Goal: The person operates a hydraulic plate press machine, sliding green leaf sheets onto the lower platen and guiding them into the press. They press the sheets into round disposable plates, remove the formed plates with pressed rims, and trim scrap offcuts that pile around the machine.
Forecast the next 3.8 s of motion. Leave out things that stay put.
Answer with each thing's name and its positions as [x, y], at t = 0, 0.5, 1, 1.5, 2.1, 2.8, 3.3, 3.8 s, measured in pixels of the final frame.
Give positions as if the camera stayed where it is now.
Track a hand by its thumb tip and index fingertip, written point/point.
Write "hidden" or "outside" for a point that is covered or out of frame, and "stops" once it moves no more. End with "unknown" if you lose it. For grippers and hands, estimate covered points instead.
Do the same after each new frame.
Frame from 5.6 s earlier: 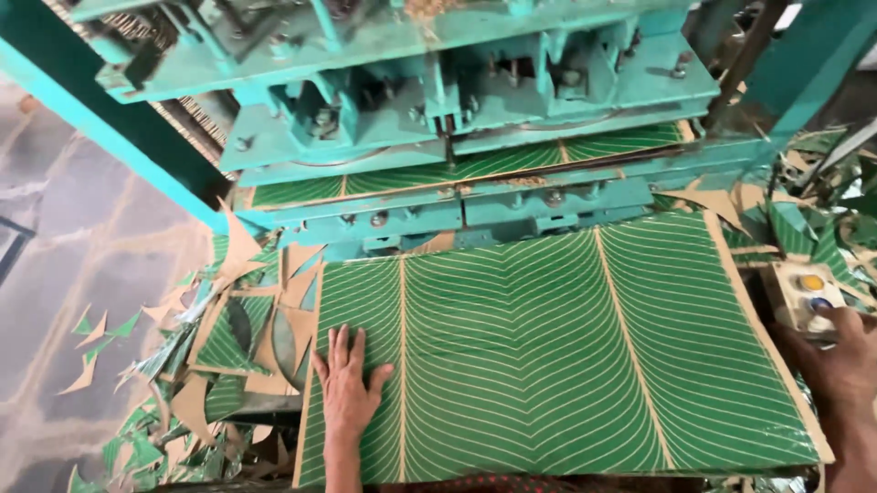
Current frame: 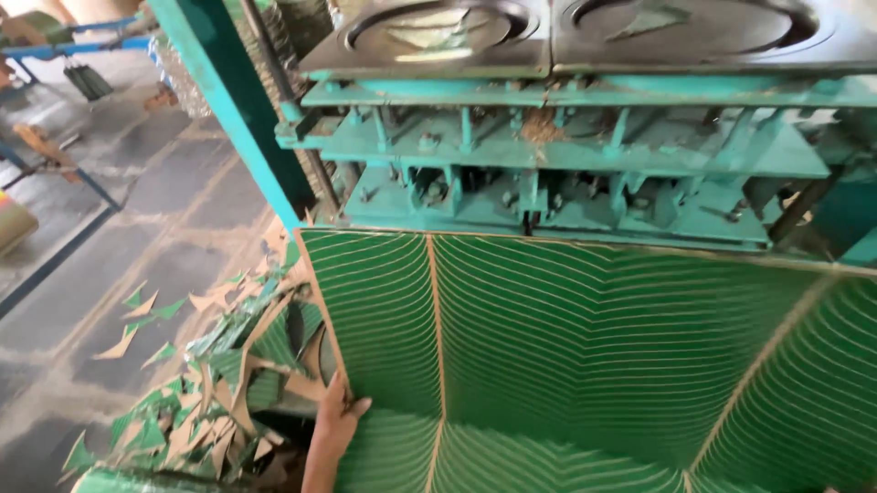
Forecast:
green leaf-print sheet: [596, 349] [602, 216] [590, 45] [559, 38] [573, 34] [539, 54] [539, 54] hidden
left hand: [367, 398]/[354, 364] [282, 315]/[280, 280] [281, 69]/[289, 64] [295, 59]/[289, 60] [297, 74]/[293, 66] [419, 350]/[396, 320] stops

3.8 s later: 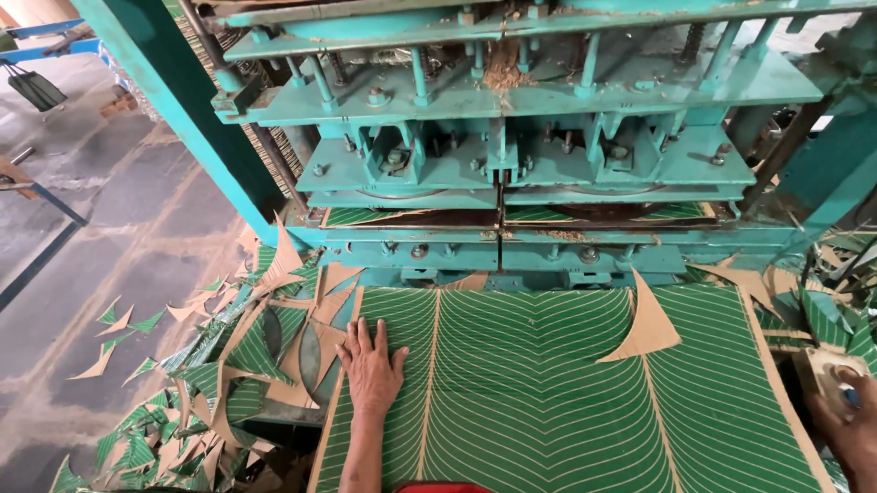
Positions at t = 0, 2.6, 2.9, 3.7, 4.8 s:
green leaf-print sheet: [545, 394] [584, 423] [586, 409] [573, 409] [504, 333]
left hand: [404, 347]/[378, 320] [337, 389]/[325, 376] [333, 373]/[317, 362] [333, 382]/[314, 376] unknown

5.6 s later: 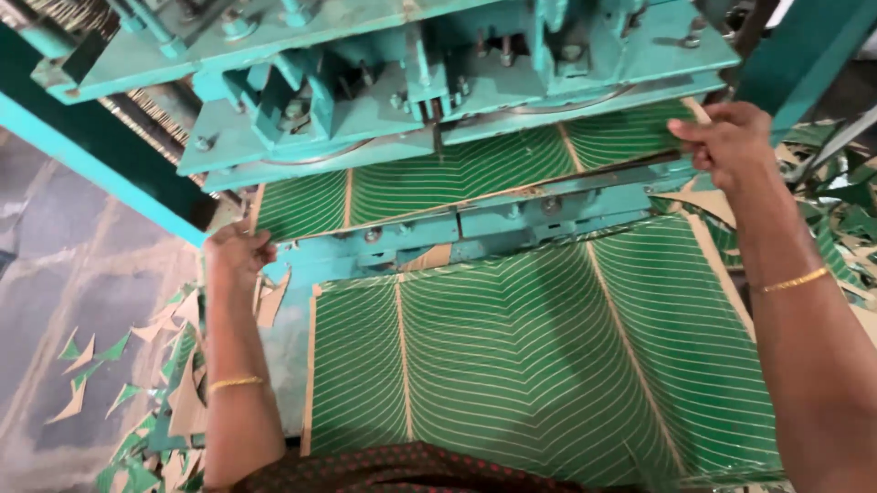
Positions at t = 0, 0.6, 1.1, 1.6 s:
left hand: [263, 235]/[257, 217] [272, 219]/[260, 208] stops
right hand: [674, 128]/[692, 113] [680, 138]/[688, 139] [682, 138]/[692, 134] [706, 132]/[709, 127]

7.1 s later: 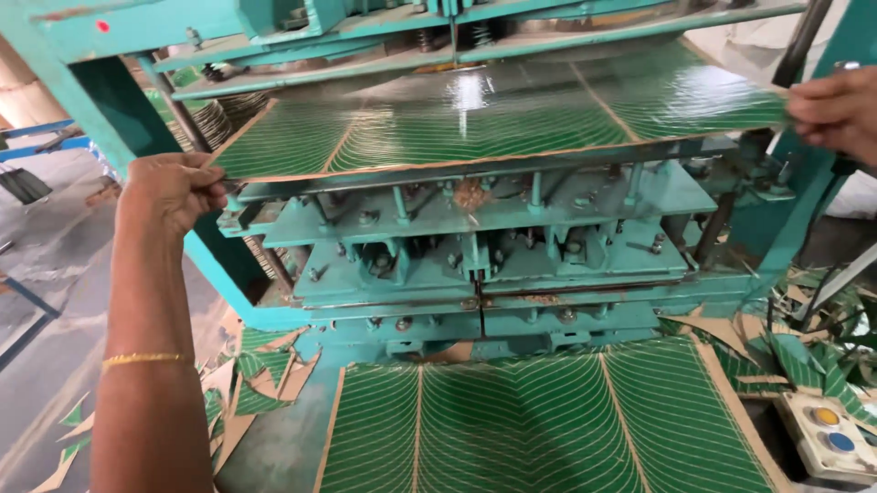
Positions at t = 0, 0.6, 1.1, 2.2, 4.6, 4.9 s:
green leaf-print sheet: [486, 120] [467, 115] [470, 115] [462, 117] hidden hidden
green leaf-print sheet: [523, 427] [523, 427] [523, 427] [523, 427] outside outside
left hand: [217, 166]/[218, 163] [234, 159]/[226, 154] [224, 170]/[221, 169] [396, 433]/[370, 404] [338, 459]/[327, 448] [325, 448]/[316, 442]
right hand: [824, 99]/[824, 102] [749, 104]/[760, 102] [731, 138]/[744, 123] [794, 446]/[813, 426] unknown

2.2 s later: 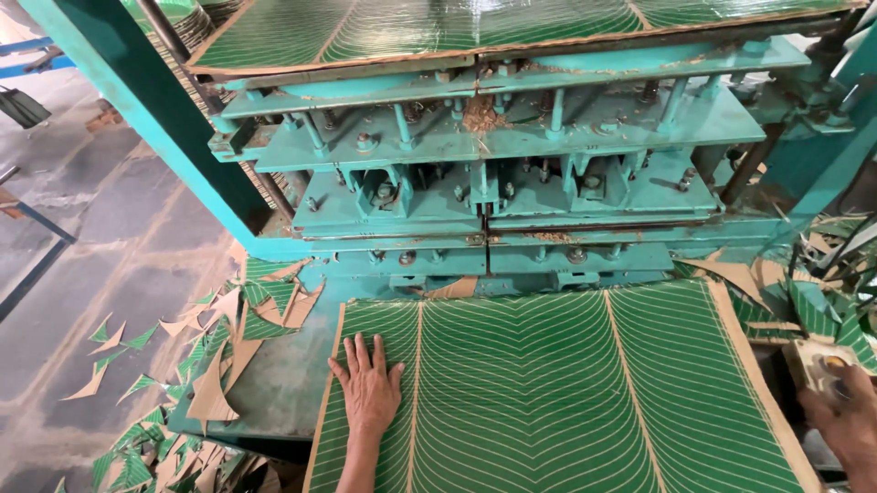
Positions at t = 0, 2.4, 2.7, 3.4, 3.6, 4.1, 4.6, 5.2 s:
green leaf-print sheet: [528, 394] [545, 428] [530, 438] [573, 432] [575, 427] [570, 388] [566, 354] [509, 308]
left hand: [399, 363]/[373, 335] [343, 385]/[332, 374] [330, 374]/[322, 369] [358, 366]/[348, 354] [436, 311]/[416, 280] [468, 256]/[465, 250] [317, 347]/[307, 352] [293, 301]/[293, 287]

